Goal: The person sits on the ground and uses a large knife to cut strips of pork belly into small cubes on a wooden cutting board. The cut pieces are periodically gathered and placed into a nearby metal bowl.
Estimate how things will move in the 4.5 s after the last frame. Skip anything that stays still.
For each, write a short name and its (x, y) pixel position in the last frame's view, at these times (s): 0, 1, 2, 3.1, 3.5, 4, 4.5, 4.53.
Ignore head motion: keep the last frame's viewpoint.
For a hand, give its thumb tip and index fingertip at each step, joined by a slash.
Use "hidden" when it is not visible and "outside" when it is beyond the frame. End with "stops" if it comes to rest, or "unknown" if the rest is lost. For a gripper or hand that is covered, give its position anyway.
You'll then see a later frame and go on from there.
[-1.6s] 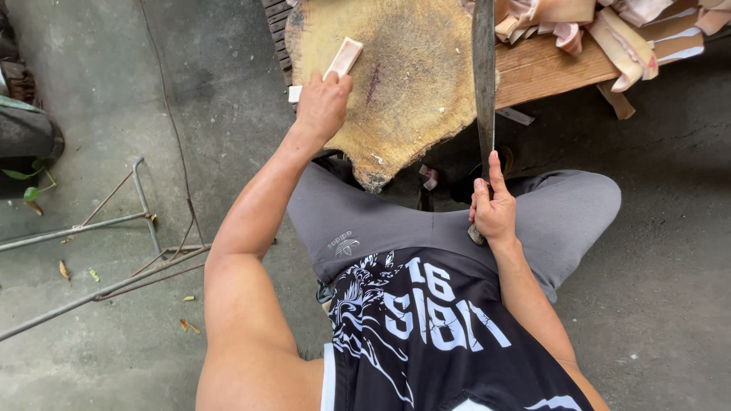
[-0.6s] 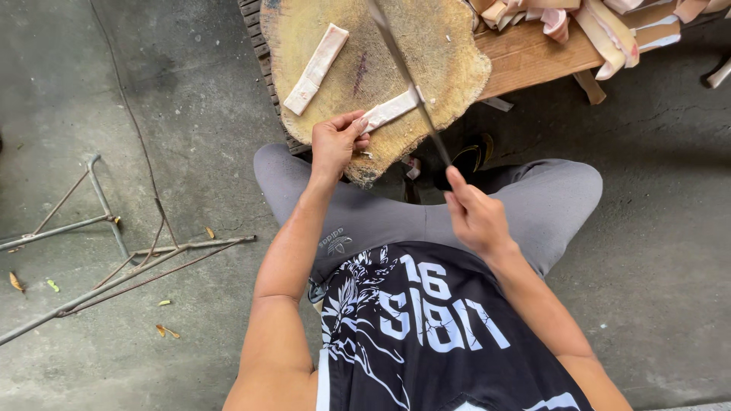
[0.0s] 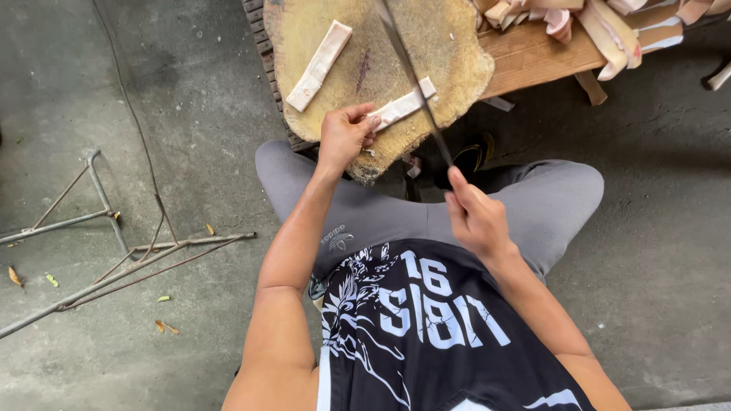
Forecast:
large knife: (418, 91) (437, 89) (394, 107) (487, 99) (482, 103) (480, 93) (459, 106) (459, 106)
pork belly strip: (319, 65) (319, 65) (319, 65) (319, 65) (319, 65) (319, 65) (356, 60) (364, 71)
handful of pork cubes: hidden (427, 87) (427, 87) (435, 90) (412, 38) hidden hidden hidden
left hand: (377, 120)/(376, 109) (378, 114)/(370, 110) (381, 112)/(373, 111) (445, 88)/(420, 70) (400, 49)/(400, 40) (335, 39)/(330, 4) (351, 70)/(344, 47) (350, 73)/(342, 46)
right hand: (448, 196)/(453, 168) (458, 193)/(464, 161) (430, 197)/(429, 166) (483, 188)/(498, 156) (480, 187)/(493, 156) (476, 186)/(491, 153) (467, 185)/(480, 149) (468, 185)/(481, 149)

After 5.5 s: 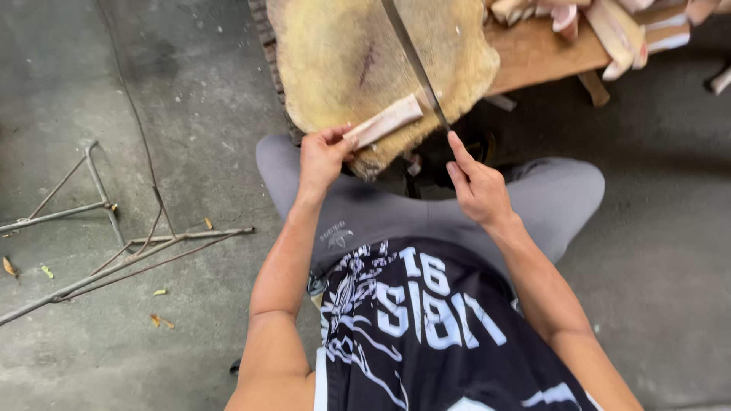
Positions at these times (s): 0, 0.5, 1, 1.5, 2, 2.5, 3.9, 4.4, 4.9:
large knife: (421, 78) (406, 86) (394, 90) (405, 84) (409, 79) (379, 87) (392, 84) (543, 65) (475, 84)
handful of pork cubes: hidden (408, 97) (408, 97) (408, 97) (408, 97) (408, 97) (408, 97) (482, 87) hidden
left hand: (357, 139)/(355, 129) (359, 140)/(360, 132) (362, 138)/(363, 129) (364, 135)/(364, 125) (363, 134)/(361, 124) (359, 131)/(356, 127) (384, 106)/(363, 91) (452, 96)/(444, 80) outside
right hand: (454, 171)/(456, 138) (438, 170)/(438, 139) (432, 176)/(431, 145) (439, 183)/(442, 153) (440, 174)/(444, 140) (423, 174)/(421, 139) (424, 176)/(425, 143) (515, 163)/(544, 130) (495, 171)/(498, 134)

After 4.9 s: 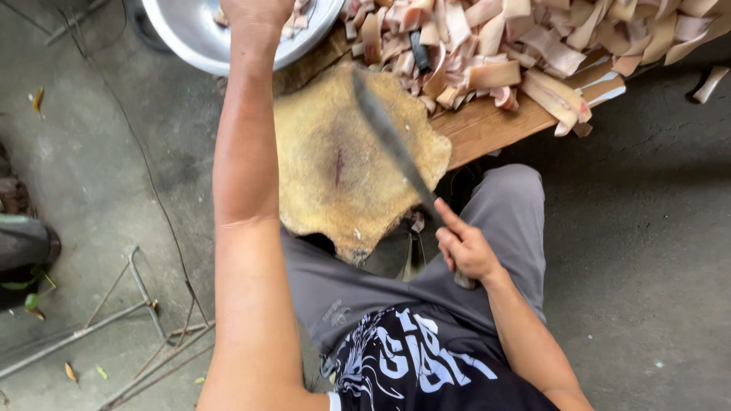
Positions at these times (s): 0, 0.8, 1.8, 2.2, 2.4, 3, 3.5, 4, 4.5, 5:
large knife: (407, 166) (366, 177) (381, 172) (383, 175) (387, 173) (363, 155) (389, 170) (399, 173) (415, 170) (386, 156)
bunch of pork strips: hidden outside (294, 136) (281, 168) stops
bunch of pork strips: hidden hidden hidden hidden hidden (465, 31) (310, 92) (299, 130) hidden hidden
pork belly strip: hidden hidden hidden hidden hidden hidden hidden hidden (325, 133) (364, 172)
left hand: (305, 8)/(291, 8) (440, 9)/(428, 8) (304, 139)/(275, 121) (380, 113)/(370, 110) (442, 66)/(426, 64) (469, 62)/(471, 40) (326, 124)/(310, 98) (297, 138)/(286, 140) (312, 129)/(305, 123) (348, 185)/(347, 192)
right hand: (442, 235)/(438, 203) (414, 223)/(400, 197) (419, 223)/(412, 194) (414, 220)/(408, 191) (414, 218)/(406, 189) (411, 210)/(402, 189) (424, 218)/(419, 188) (428, 221)/(426, 191) (438, 227)/(443, 194) (419, 233)/(419, 203)

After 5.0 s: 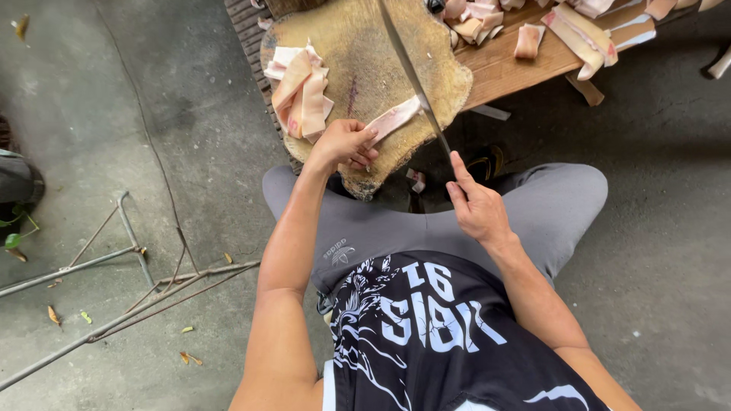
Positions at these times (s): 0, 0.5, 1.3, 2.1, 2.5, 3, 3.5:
large knife: (423, 98) (426, 94) (416, 94) (395, 107) (412, 98) (401, 91) (388, 113)
left hand: (375, 132)/(372, 140) (364, 142)/(364, 139) (363, 139)/(362, 137) (366, 141)/(369, 134) (369, 138)/(373, 133) (373, 136)/(374, 131) (371, 132)/(371, 128)
right hand: (450, 185)/(454, 152) (456, 184)/(459, 154) (448, 189)/(452, 161) (429, 182)/(423, 153) (442, 195)/(447, 168) (435, 183)/(434, 149) (423, 185)/(419, 152)

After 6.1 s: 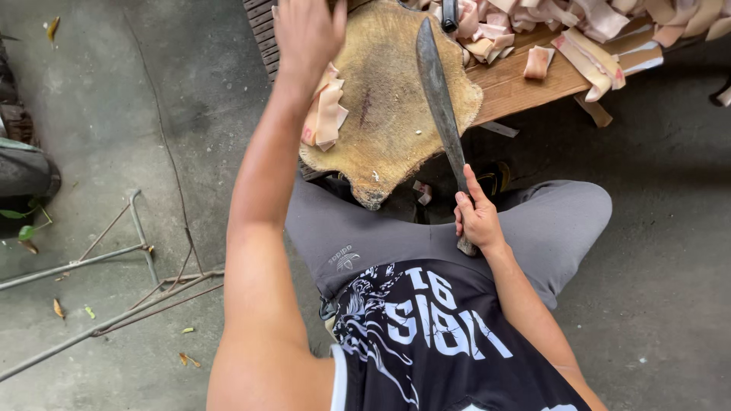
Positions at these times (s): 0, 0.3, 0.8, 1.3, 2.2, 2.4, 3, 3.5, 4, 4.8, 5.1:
large knife: (445, 123) (447, 122) (444, 122) (439, 99) (406, 108) (413, 88) (414, 94) (404, 115) (388, 113) (390, 104) (387, 112)
long pork belly strip: hidden (304, 63) (413, 133) (395, 138) (382, 148) (381, 141) (377, 141) (376, 147) (376, 141) (372, 134) (378, 140)
right hand: (458, 198)/(467, 167) (461, 196)/(468, 164) (454, 196)/(462, 164) (453, 185)/(459, 155) (434, 185)/(435, 155) (439, 166)/(439, 136) (442, 175)/(442, 143) (431, 184)/(431, 154) (422, 188)/(418, 157) (426, 185)/(423, 152) (423, 204)/(423, 177)

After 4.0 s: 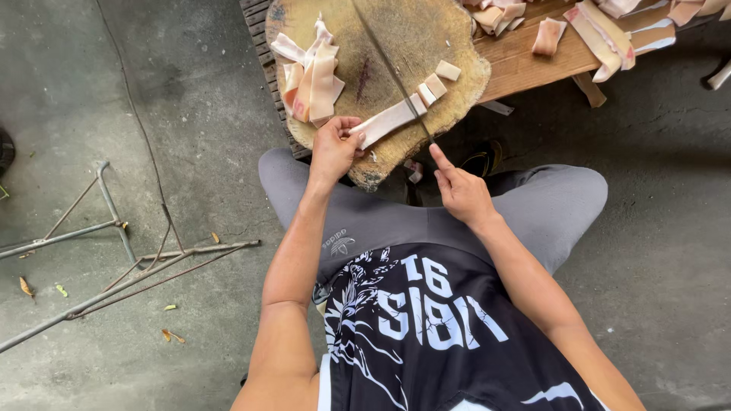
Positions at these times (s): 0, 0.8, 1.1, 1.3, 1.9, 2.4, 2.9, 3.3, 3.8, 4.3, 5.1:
large knife: (403, 91) (407, 82) (407, 91) (392, 108) (392, 101) (384, 109) (512, 79) (530, 77) (519, 82) (472, 97) (447, 106)
handful of pork cubes: (431, 90) (431, 90) (431, 90) (431, 90) (431, 90) (431, 90) (430, 102) (430, 57) hidden hidden hidden
left hand: (362, 133)/(360, 122) (365, 127)/(363, 118) (369, 124)/(367, 114) (371, 122)/(369, 112) (377, 116)/(374, 104) (375, 117)/(357, 97) (446, 96)/(429, 63) (427, 50)/(420, 47) (462, 51)/(453, 16) outside (378, 117)/(377, 102)
right hand: (437, 174)/(435, 141) (443, 172)/(442, 136) (441, 193)/(445, 166) (427, 181)/(423, 150) (426, 180)/(424, 150) (423, 187)/(419, 158) (490, 184)/(516, 151) (504, 183)/(527, 151) (497, 185)/(519, 155) (476, 188)/(489, 155) (461, 184)/(468, 149)

